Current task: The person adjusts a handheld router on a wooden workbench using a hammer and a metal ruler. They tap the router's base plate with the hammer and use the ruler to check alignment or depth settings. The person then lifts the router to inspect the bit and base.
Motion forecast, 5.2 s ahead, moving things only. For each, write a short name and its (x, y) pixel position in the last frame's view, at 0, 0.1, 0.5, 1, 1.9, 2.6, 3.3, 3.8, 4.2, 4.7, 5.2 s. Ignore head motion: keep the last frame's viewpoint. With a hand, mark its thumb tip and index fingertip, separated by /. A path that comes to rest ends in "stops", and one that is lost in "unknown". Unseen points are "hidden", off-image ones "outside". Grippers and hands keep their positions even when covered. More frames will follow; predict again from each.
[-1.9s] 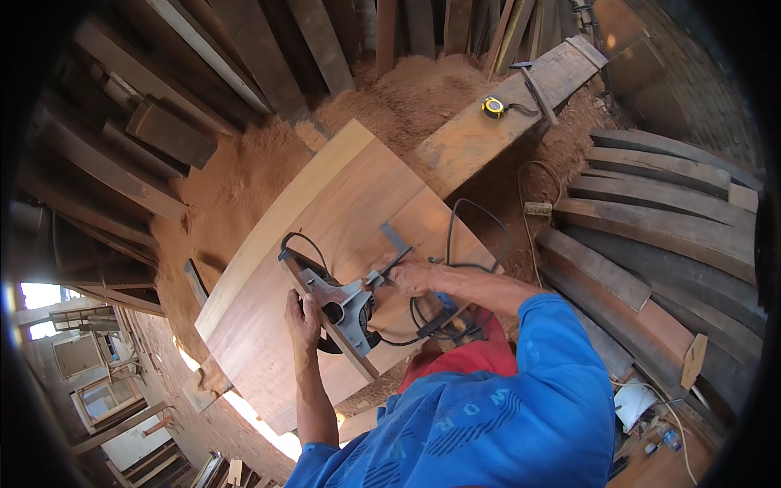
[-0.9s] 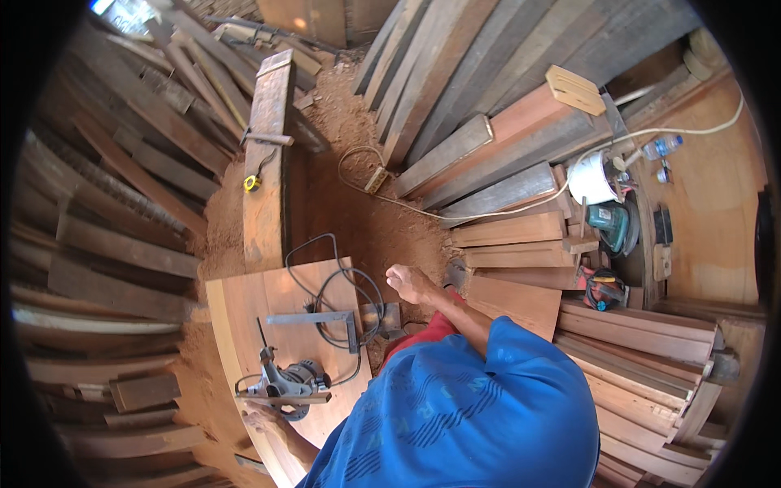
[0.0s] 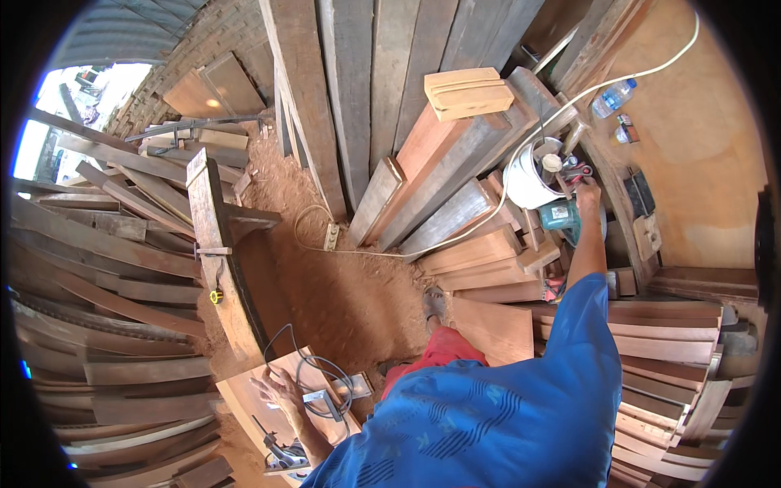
handheld router with wooden fence: (288, 456) (288, 456) (288, 456) (288, 456) (288, 456) (302, 444) (304, 447) (308, 444) (307, 447) stops
red-handled pliers: (578, 173) (580, 173) (577, 178) (607, 173) (309, 409) (308, 428) (312, 410) (325, 418) (325, 418) (317, 414) (292, 420)
left hand: (281, 372)/(265, 369) (289, 368)/(274, 362) (313, 329)/(300, 320) (336, 314)/(324, 302) (310, 402)/(310, 389) (289, 456)/(288, 461) (288, 457)/(292, 458) (291, 457)/(294, 460) (289, 459)/(297, 458) (287, 467)/(300, 463) (284, 470)/(297, 465)
right hand: (577, 178)/(582, 176) (579, 175)/(581, 174) (575, 180)/(582, 180) (632, 161)/(631, 168) (329, 378)/(337, 378) (325, 424)/(327, 423) (326, 407)/(331, 401) (284, 414)/(284, 416) (303, 413)/(305, 410) (346, 407)/(332, 400) (314, 412)/(311, 412)

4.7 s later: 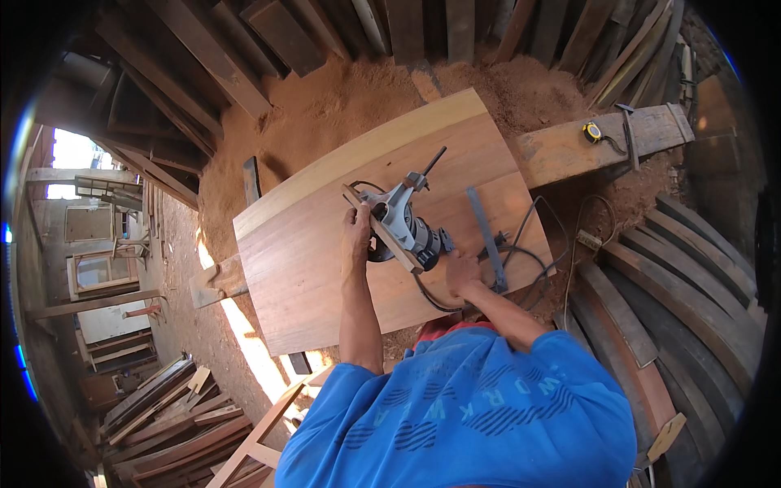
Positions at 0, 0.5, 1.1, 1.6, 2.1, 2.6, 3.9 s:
handheld router with wooden fence: (399, 228) (398, 229) (399, 225) (397, 232) (398, 254) (399, 261) (408, 261)
red-handled pliers: (453, 251) (470, 241) (446, 214) (477, 239) (492, 275) (474, 289) (461, 313)
left hand: (364, 202)/(369, 216) (362, 201)/(366, 214) (365, 201)/(369, 213) (369, 201)/(372, 204) (370, 243)/(379, 225) (373, 254)/(385, 234) (408, 251)/(411, 240)
right hand: (453, 279)/(460, 259) (466, 258)/(464, 251) (456, 232)/(447, 225) (497, 262)/(482, 254) (524, 297)/(506, 296) (514, 301)/(496, 309) (494, 331)/(491, 331)

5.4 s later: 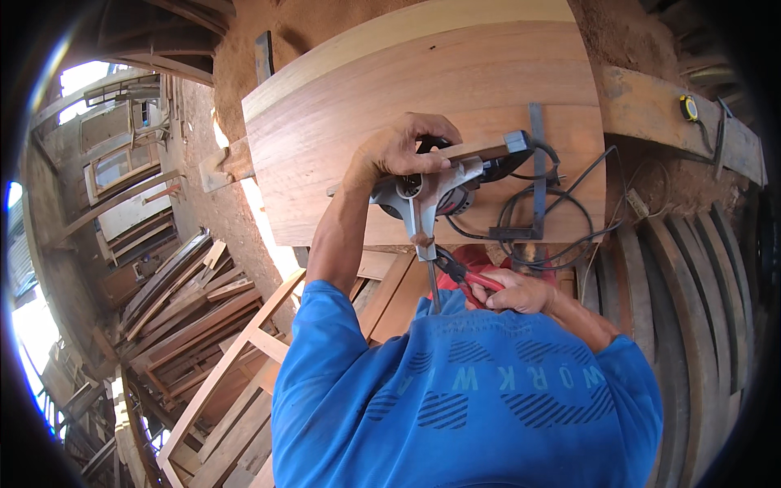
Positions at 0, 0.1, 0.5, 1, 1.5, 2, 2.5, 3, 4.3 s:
handheld router with wooden fence: (433, 185) (431, 183) (426, 170) (468, 173) (477, 167) (475, 168) (474, 162) (479, 175) (493, 163)
red-handled pliers: (466, 277) (470, 274) (508, 254) (530, 168) hidden hidden hidden hidden hidden
left hand: (444, 168)/(455, 148) (432, 152)/(439, 138) (408, 129)/(409, 136) (455, 130)/(440, 130) (460, 120)/(445, 117) (456, 131)/(461, 114) (459, 134)/(462, 112) (440, 178)/(422, 158) (460, 197)/(442, 174)
right hand: (491, 309)/(488, 302) (491, 309)/(490, 304) (506, 278)/(497, 262) (530, 175)/(541, 159) (536, 137)/(538, 140) (487, 203)/(534, 158) (481, 202)/(519, 157) (513, 198)/(525, 152) (536, 156)/(570, 132)

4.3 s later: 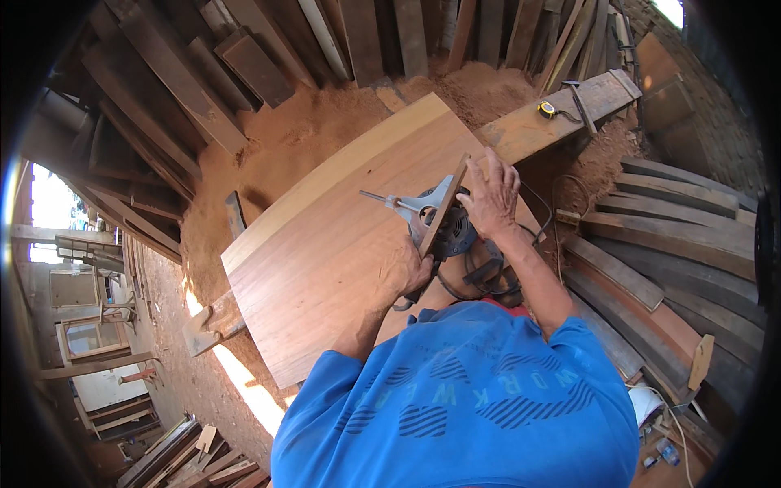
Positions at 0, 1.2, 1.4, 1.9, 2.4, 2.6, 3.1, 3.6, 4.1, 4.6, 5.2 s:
handheld router with wooden fence: (442, 222) (447, 237) (442, 237) (441, 239) (446, 235) (450, 229) (452, 221) (453, 220) (454, 220) (455, 223) (452, 214)
wooden-handled hammer: (582, 107) (582, 107) (582, 107) (579, 109) (576, 148) (565, 168) (505, 236) (484, 253) (488, 250) (492, 243) (480, 250)
left hand: (430, 257)/(411, 250) (441, 215)/(417, 204) (436, 221)/(413, 206) (430, 223)/(402, 216) (434, 217)/(409, 209) (440, 208)/(416, 200) (401, 244)/(388, 243) (400, 228)/(412, 217) (416, 228)/(417, 215) (417, 232)/(420, 220) (425, 254)/(404, 205)
right hand: (464, 196)/(475, 168) (550, 146)/(557, 140) (579, 142)/(590, 135) (583, 133)/(589, 134) (568, 157)/(564, 155) (560, 173)/(555, 173) (507, 240)/(512, 215) (487, 252)/(490, 228) (490, 247)/(497, 223) (484, 247)/(491, 222) (481, 252)/(483, 224)

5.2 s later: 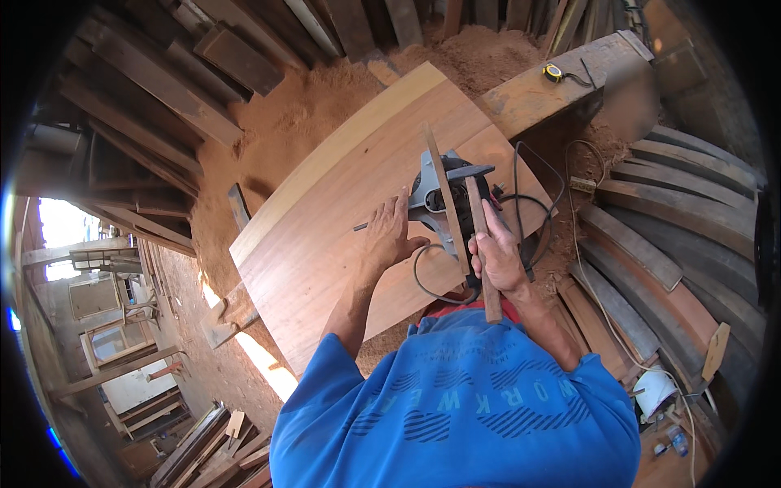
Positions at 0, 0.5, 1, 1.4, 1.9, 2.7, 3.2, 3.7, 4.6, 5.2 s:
wooden-handled hammer: (481, 234) (517, 253) (520, 254) (512, 241) (486, 226) (482, 222) (486, 216) (491, 216) (494, 215) (513, 201)
left hand: (426, 238)/(400, 188) (430, 237)/(405, 188) (434, 239)/(407, 187) (434, 240)/(406, 184) (426, 236)/(412, 184) (453, 242)/(419, 179) (443, 239)/(417, 180) (438, 247)/(411, 183) stops
right hand: (483, 235)/(486, 204) (518, 257)/(521, 227) (511, 267)/(508, 236) (512, 247)/(511, 215) (485, 228)/(482, 202) (494, 218)/(489, 192) (494, 211)/(491, 186) (492, 215)/(488, 188) (493, 216)/(491, 189) (501, 208)/(505, 180)

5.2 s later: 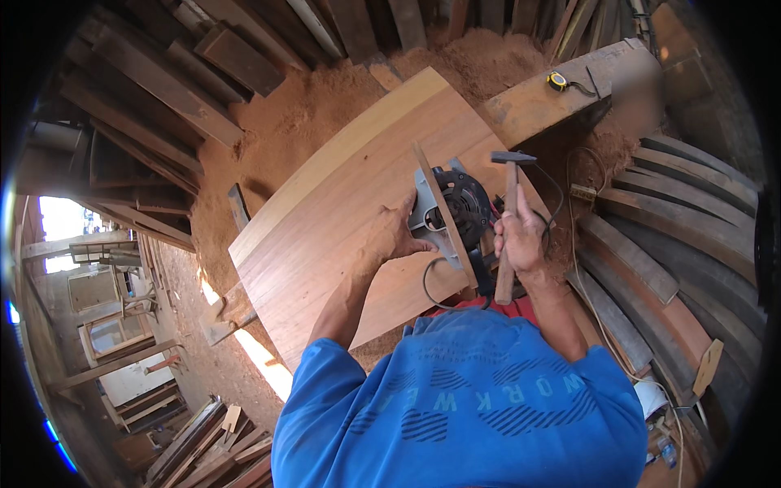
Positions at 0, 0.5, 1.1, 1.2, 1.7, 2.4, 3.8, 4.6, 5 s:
metal try square ruler: hidden hidden (494, 222) (494, 222) (483, 209) (515, 251) (513, 213) (507, 208) (508, 202)
wooden-handled hammer: (509, 220) (481, 242) (496, 156) (491, 154) (487, 163) stops
left hand: (432, 255)/(410, 191) (432, 254)/(409, 190) (426, 246)/(411, 189) (427, 244)/(408, 192) (452, 234)/(430, 211) (452, 226)/(435, 207) stops
right hand: (497, 223)/(502, 194) (482, 240)/(478, 208) (502, 168)/(494, 146) (497, 167)/(490, 149) (495, 232)/(500, 220) (544, 274)/(544, 268) (567, 216)/(573, 219) (558, 205)/(569, 208) (560, 202)/(572, 206)

